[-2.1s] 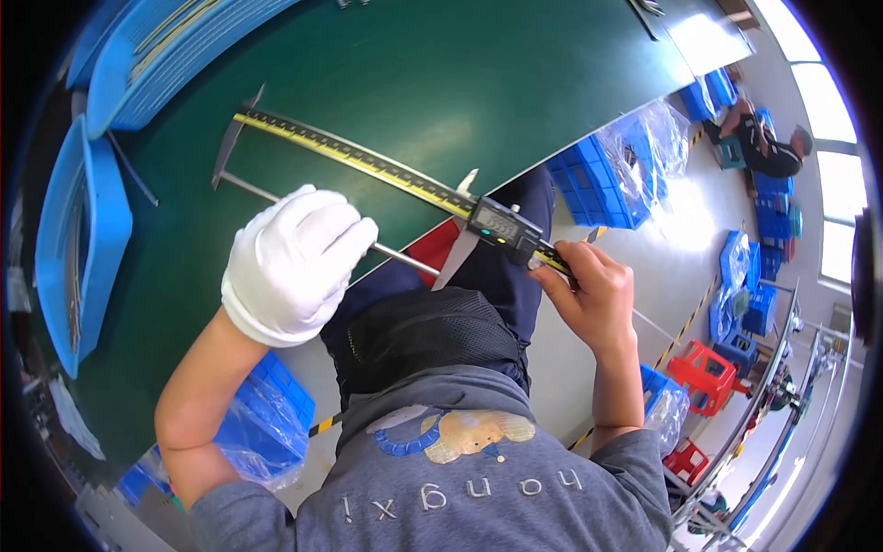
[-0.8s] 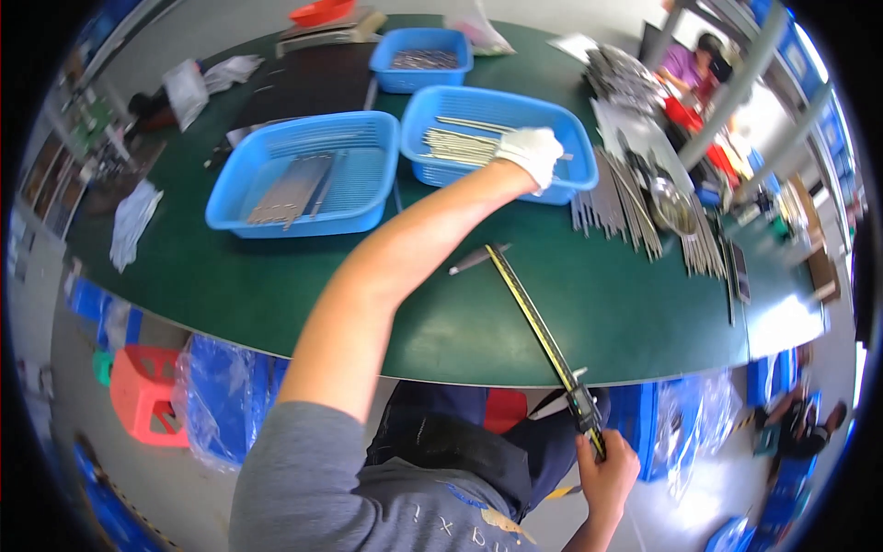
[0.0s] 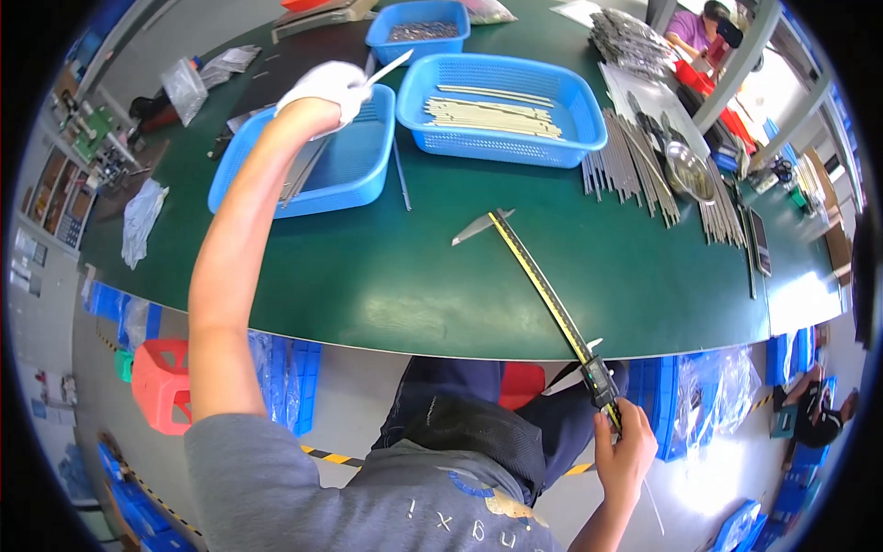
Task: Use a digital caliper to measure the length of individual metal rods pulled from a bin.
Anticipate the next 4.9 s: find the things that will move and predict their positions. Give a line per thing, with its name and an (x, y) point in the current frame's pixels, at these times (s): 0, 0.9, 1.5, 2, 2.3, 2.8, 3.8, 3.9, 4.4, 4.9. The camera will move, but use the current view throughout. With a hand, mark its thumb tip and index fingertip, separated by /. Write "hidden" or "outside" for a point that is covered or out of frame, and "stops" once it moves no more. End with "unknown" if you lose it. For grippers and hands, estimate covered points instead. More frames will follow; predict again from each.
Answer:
digital caliper: (564, 320) (571, 320) (567, 323) (556, 323) (555, 320) (549, 322) (545, 328) (543, 324) (542, 324) (545, 317)
metal rod: (353, 91) (514, 309) (513, 310) (505, 315) (503, 315) (500, 315) (492, 312) (494, 315) (596, 210) hidden
left hand: (367, 98)/(368, 103) (519, 340)/(534, 331) (514, 335)/(532, 331) (501, 331)/(519, 329) (496, 330)/(520, 327) (490, 333)/(520, 325) (493, 356)/(524, 358) (494, 363)/(524, 363) (612, 233)/(616, 233) (438, 80)/(434, 75)
right hand: (600, 416)/(616, 402) (605, 423)/(623, 411) (604, 429)/(621, 414) (597, 427)/(617, 415) (594, 423)/(617, 413) (584, 422)/(609, 420) (569, 416)/(595, 414) (570, 416)/(595, 415) (570, 416)/(592, 419) (579, 417)/(603, 415)

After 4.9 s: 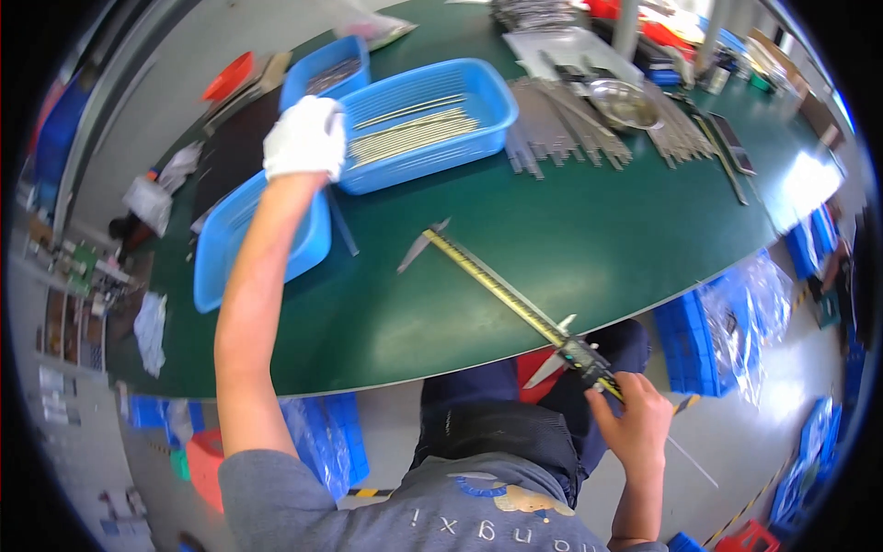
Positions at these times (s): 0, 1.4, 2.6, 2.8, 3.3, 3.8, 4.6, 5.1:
digital caliper: (524, 308) (545, 304) (536, 306) (534, 306) (527, 315) (540, 305) (548, 279) (543, 299)
left hand: (342, 126)/(338, 123) (481, 359)/(505, 341) (471, 344)/(489, 333) (472, 345)/(490, 334) (467, 354)/(490, 336) (519, 384)/(511, 376) (423, 115)/(414, 110) (280, 223)/(279, 220)
right hand: (590, 394)/(615, 385) (611, 391)/(632, 375) (612, 396)/(623, 374) (608, 399)/(624, 379) (595, 402)/(617, 393) (611, 390)/(629, 380) (619, 367)/(633, 356) (617, 386)/(632, 365)

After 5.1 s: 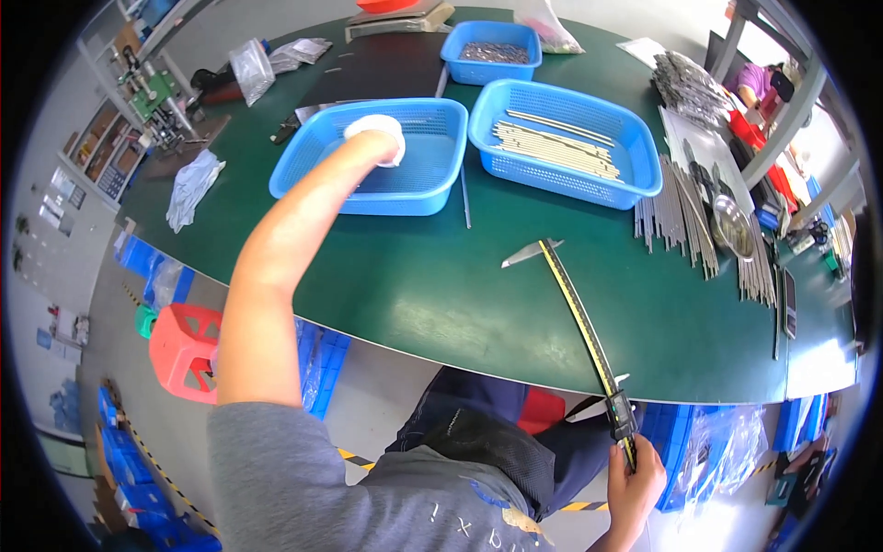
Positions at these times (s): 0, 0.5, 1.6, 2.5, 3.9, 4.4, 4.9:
left hand: (388, 151)/(386, 148) (537, 377)/(572, 374) (536, 374)/(557, 371) (519, 356)/(549, 361) (559, 115)/(556, 112) unknown
right hand: (616, 451)/(635, 438) (614, 452)/(634, 439) (617, 461)/(636, 446) (601, 457)/(620, 460) (566, 409)/(592, 416) (571, 397)/(591, 401) (581, 436)/(599, 431)

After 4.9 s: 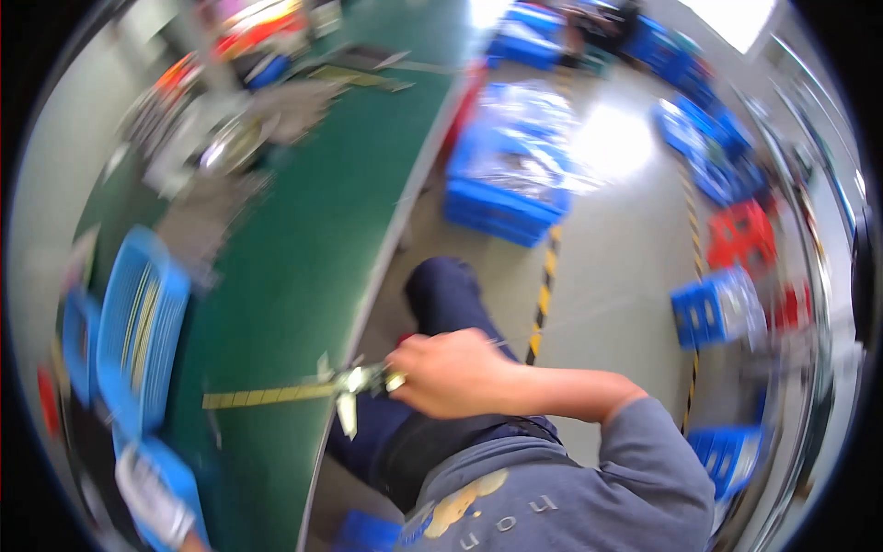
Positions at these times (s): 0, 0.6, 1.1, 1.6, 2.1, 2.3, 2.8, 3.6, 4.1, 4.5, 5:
digital caliper: (306, 392) (325, 357) (325, 351) (329, 353) (329, 353) (330, 354) (323, 368) (316, 386) (344, 368) (319, 351) (314, 357)
metal rod: hidden (301, 426) (297, 419) (299, 421) (298, 424) (298, 425) (290, 438) (290, 439) (217, 412) hidden hidden
left hand: (139, 463)/(126, 443) (318, 438)/(313, 424) (318, 435)/(312, 422) (315, 437)/(311, 424) (315, 440)/(311, 427) (312, 441)/(308, 427) (298, 445)/(295, 438) (332, 460)/(313, 433) (260, 408)/(245, 366) (152, 313)/(154, 312) (163, 499)/(158, 494)
right hand: (402, 393)/(402, 367) (438, 361)/(428, 335) (438, 358)/(429, 331) (442, 357)/(431, 331) (451, 358)/(433, 335) (452, 359)/(432, 336) (440, 371)/(426, 348) (426, 395)/(422, 359) (435, 369)/(433, 345) (433, 353)/(431, 329) (426, 354)/(424, 328)

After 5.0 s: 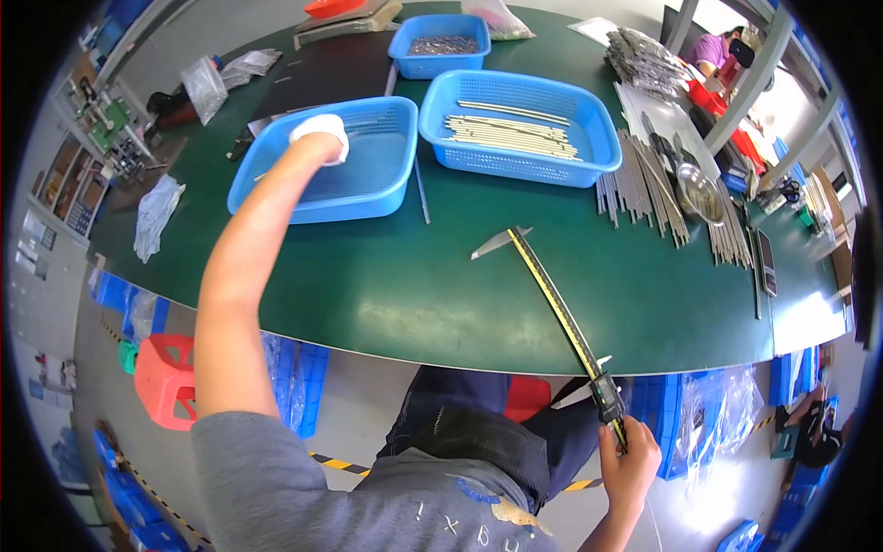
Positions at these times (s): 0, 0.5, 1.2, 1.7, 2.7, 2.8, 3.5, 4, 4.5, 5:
digital caliper: (570, 327) (575, 339) (578, 339) (576, 342) (565, 339) (563, 338) (554, 341) (560, 341) (570, 334) (571, 330)
metal rod: hidden (534, 328) (527, 327) (520, 333) (517, 329) (516, 328) (511, 331) (521, 344) hidden hidden
left hand: (332, 147)/(332, 139) (535, 363)/(561, 353) (526, 361)/(539, 355) (519, 370)/(533, 363) (502, 349)/(530, 348) (501, 349)/(528, 348) (501, 370)/(538, 355) (523, 395)/(546, 394) (551, 142)/(543, 141) (319, 155)/(316, 147)
right hand: (602, 429)/(621, 421) (603, 436)/(624, 425) (606, 443)/(626, 430) (604, 448)/(625, 433) (594, 445)/(617, 437) (592, 444)/(616, 439) (573, 446)/(604, 437) (585, 442)/(609, 438) (597, 438)/(614, 437) (603, 436)/(619, 430)

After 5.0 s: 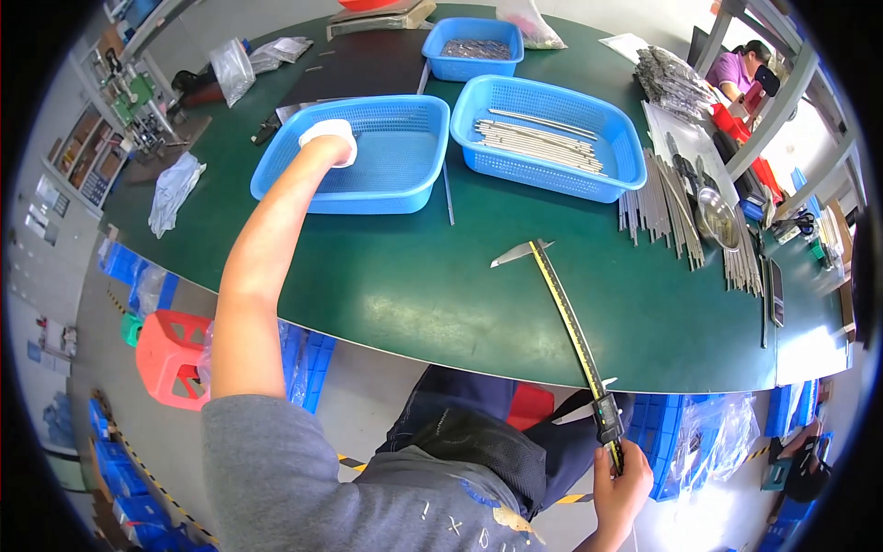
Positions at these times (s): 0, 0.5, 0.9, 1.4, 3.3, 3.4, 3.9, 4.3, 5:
digital caliper: (579, 344) (580, 350) (582, 354) (582, 352) (559, 354) (558, 354) (556, 353) (556, 352) (562, 358)
metal rod: hidden (519, 282) (531, 343) (530, 340) (518, 340) (519, 340) (517, 338) (513, 337) (567, 256)
left hand: (342, 145)/(340, 137) (513, 306)/(544, 298) (527, 373)/(543, 369) (528, 370)/(544, 365) (507, 356)/(538, 355) (507, 357)/(538, 354) (501, 360)/(537, 353) (496, 377)/(533, 367) (571, 276)/(601, 270)
right hand: (601, 452)/(617, 447) (604, 448)/(622, 450) (603, 453)/(622, 453) (604, 455)/(623, 454) (579, 460)/(603, 460) (577, 460)/(603, 459) (568, 462)/(597, 458) (565, 455)/(597, 449) (574, 451)/(597, 449)

